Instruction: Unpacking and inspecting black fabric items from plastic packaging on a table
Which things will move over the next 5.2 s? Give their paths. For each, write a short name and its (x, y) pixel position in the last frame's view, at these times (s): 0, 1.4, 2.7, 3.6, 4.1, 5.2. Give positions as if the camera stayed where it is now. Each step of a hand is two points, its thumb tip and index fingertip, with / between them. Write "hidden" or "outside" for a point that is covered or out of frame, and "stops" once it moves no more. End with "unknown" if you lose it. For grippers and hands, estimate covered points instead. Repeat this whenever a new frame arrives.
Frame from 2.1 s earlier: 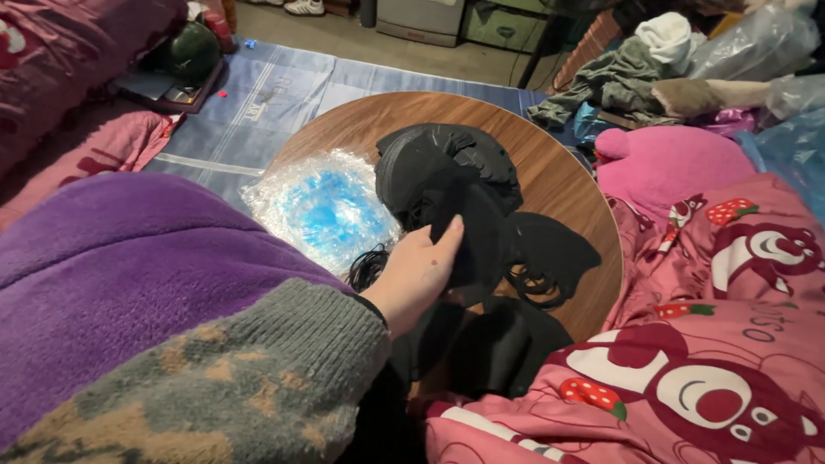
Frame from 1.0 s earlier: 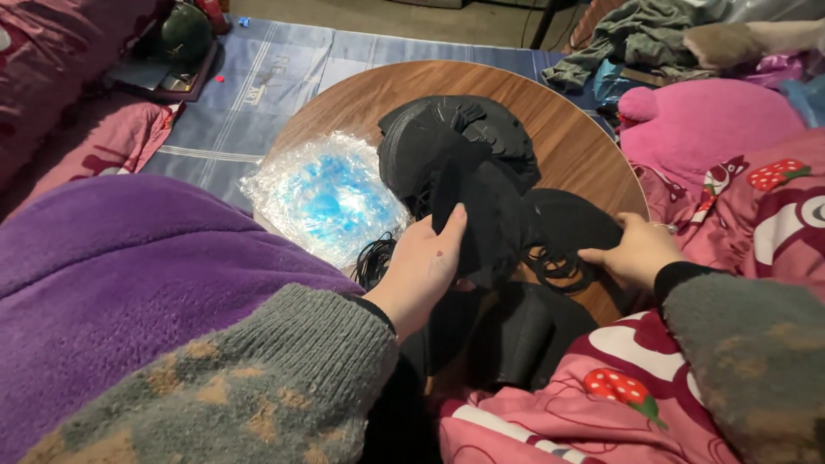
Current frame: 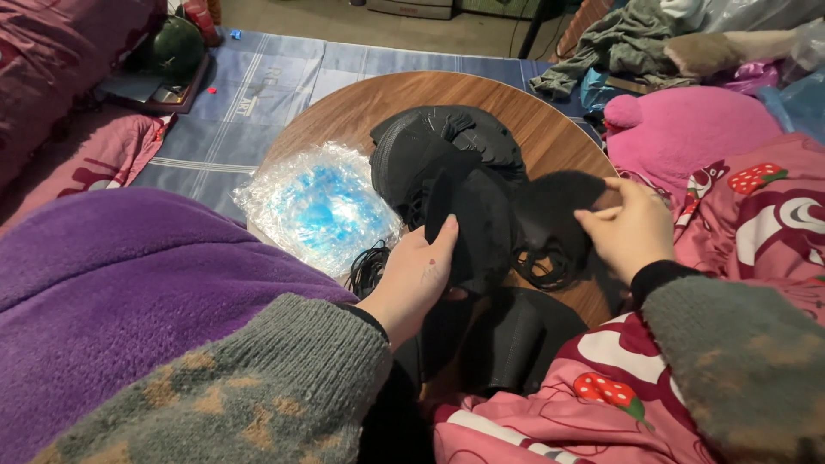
stack of black fabric masks: (470, 232) (490, 252) (478, 237) (480, 239) (481, 248) (485, 264)
black fabric mask: (562, 211) (500, 236) hidden hidden hidden hidden
black fabric mask: hidden hidden (554, 231) (550, 232) (552, 230) (549, 213)
left hand: (453, 212)/(467, 243) (520, 230)/(518, 249) (448, 201)/(455, 241) (455, 211)/(460, 248) (464, 221)/(466, 258) (474, 240)/(474, 273)
right hand: (581, 213)/(603, 185) (497, 196)/(499, 153) (554, 245)/(596, 224) (553, 257)/(584, 238) (558, 257)/(585, 225) (548, 200)/(574, 173)

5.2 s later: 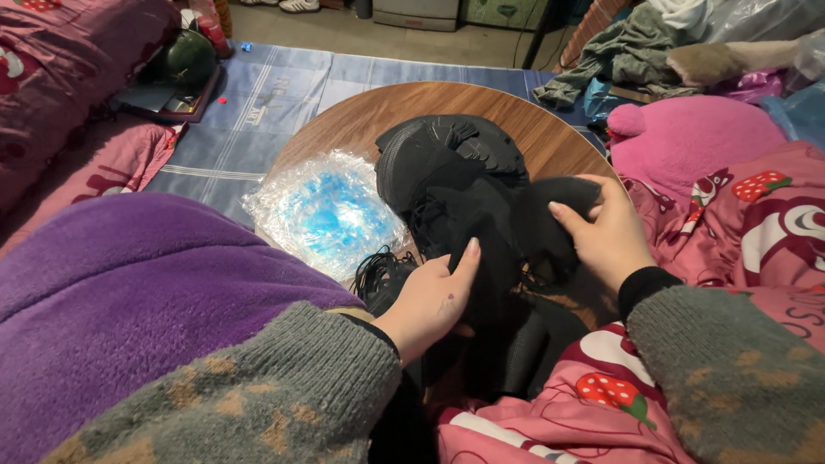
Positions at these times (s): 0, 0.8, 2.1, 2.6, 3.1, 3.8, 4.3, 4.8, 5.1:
stack of black fabric masks: (487, 268) (494, 278) (488, 275) (481, 268) (484, 251) (492, 265) (497, 279) (499, 292) (499, 298)
black fabric mask: (550, 219) (533, 231) (524, 204) (515, 206) (500, 244) hidden hidden hidden hidden
left hand: (476, 244)/(476, 278) (488, 254)/(482, 289) (484, 247)/(483, 281) (469, 216)/(489, 252) (455, 191)/(493, 234) (502, 230)/(503, 254) (502, 240)/(505, 272) (495, 249)/(504, 291) (501, 256)/(507, 299)
right hand: (549, 206)/(575, 180) (532, 225)/(545, 210) (539, 178)/(550, 169) (558, 171)/(562, 158) (509, 205)/(506, 190) (477, 226)/(477, 186) (476, 232)/(468, 212) (478, 244)/(470, 222) (475, 256)/(468, 232)

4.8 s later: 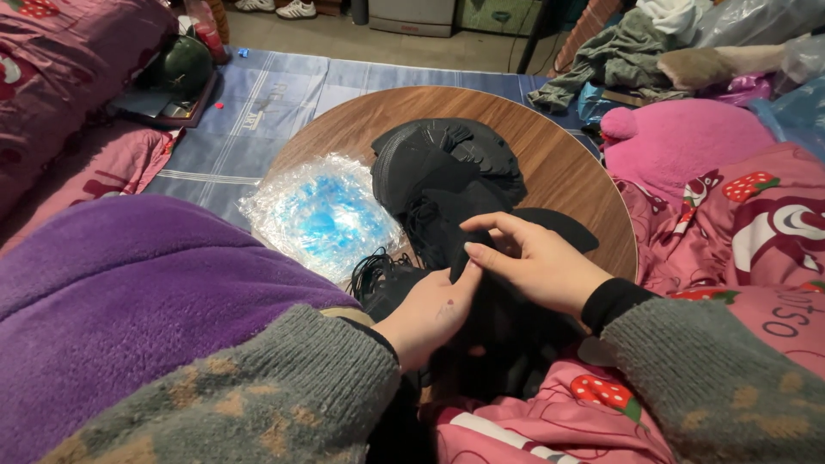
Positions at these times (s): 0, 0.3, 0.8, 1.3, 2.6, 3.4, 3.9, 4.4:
stack of black fabric masks: (492, 294) (493, 300) (494, 314) (493, 308) (497, 301) (495, 305) (495, 309) (494, 312)
left hand: (488, 251)/(498, 292) (494, 258)/(501, 301) (487, 263)/(491, 301) (492, 252)/(500, 292) (500, 277)/(496, 297) (497, 290)/(486, 310) (500, 292)/(484, 315) (498, 294)/(482, 316)
right hand: (472, 246)/(464, 225) (469, 258)/(462, 235) (466, 270)/(455, 252) (465, 264)/(458, 243) (470, 248)/(472, 242) (469, 256)/(469, 251) (469, 260)/(466, 257) (468, 261)/(465, 259)

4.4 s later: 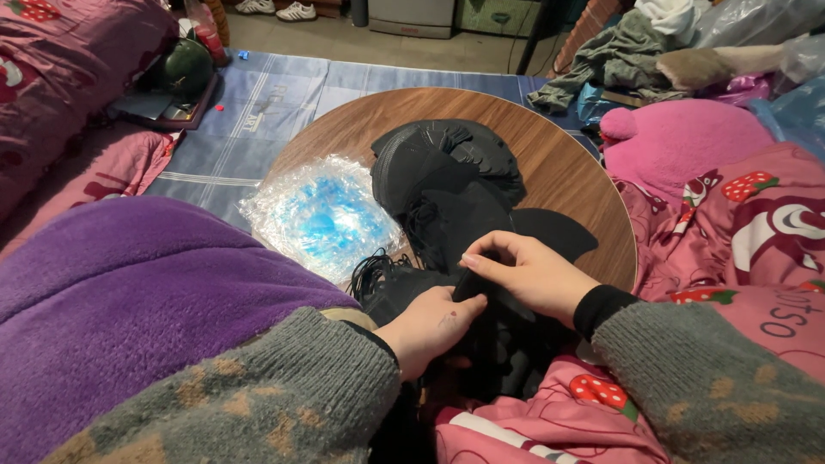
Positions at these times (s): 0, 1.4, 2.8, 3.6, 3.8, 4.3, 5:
right hand: (467, 261)/(465, 260) (470, 263)/(465, 262) (471, 267)/(465, 268) (468, 263)/(467, 273) stops

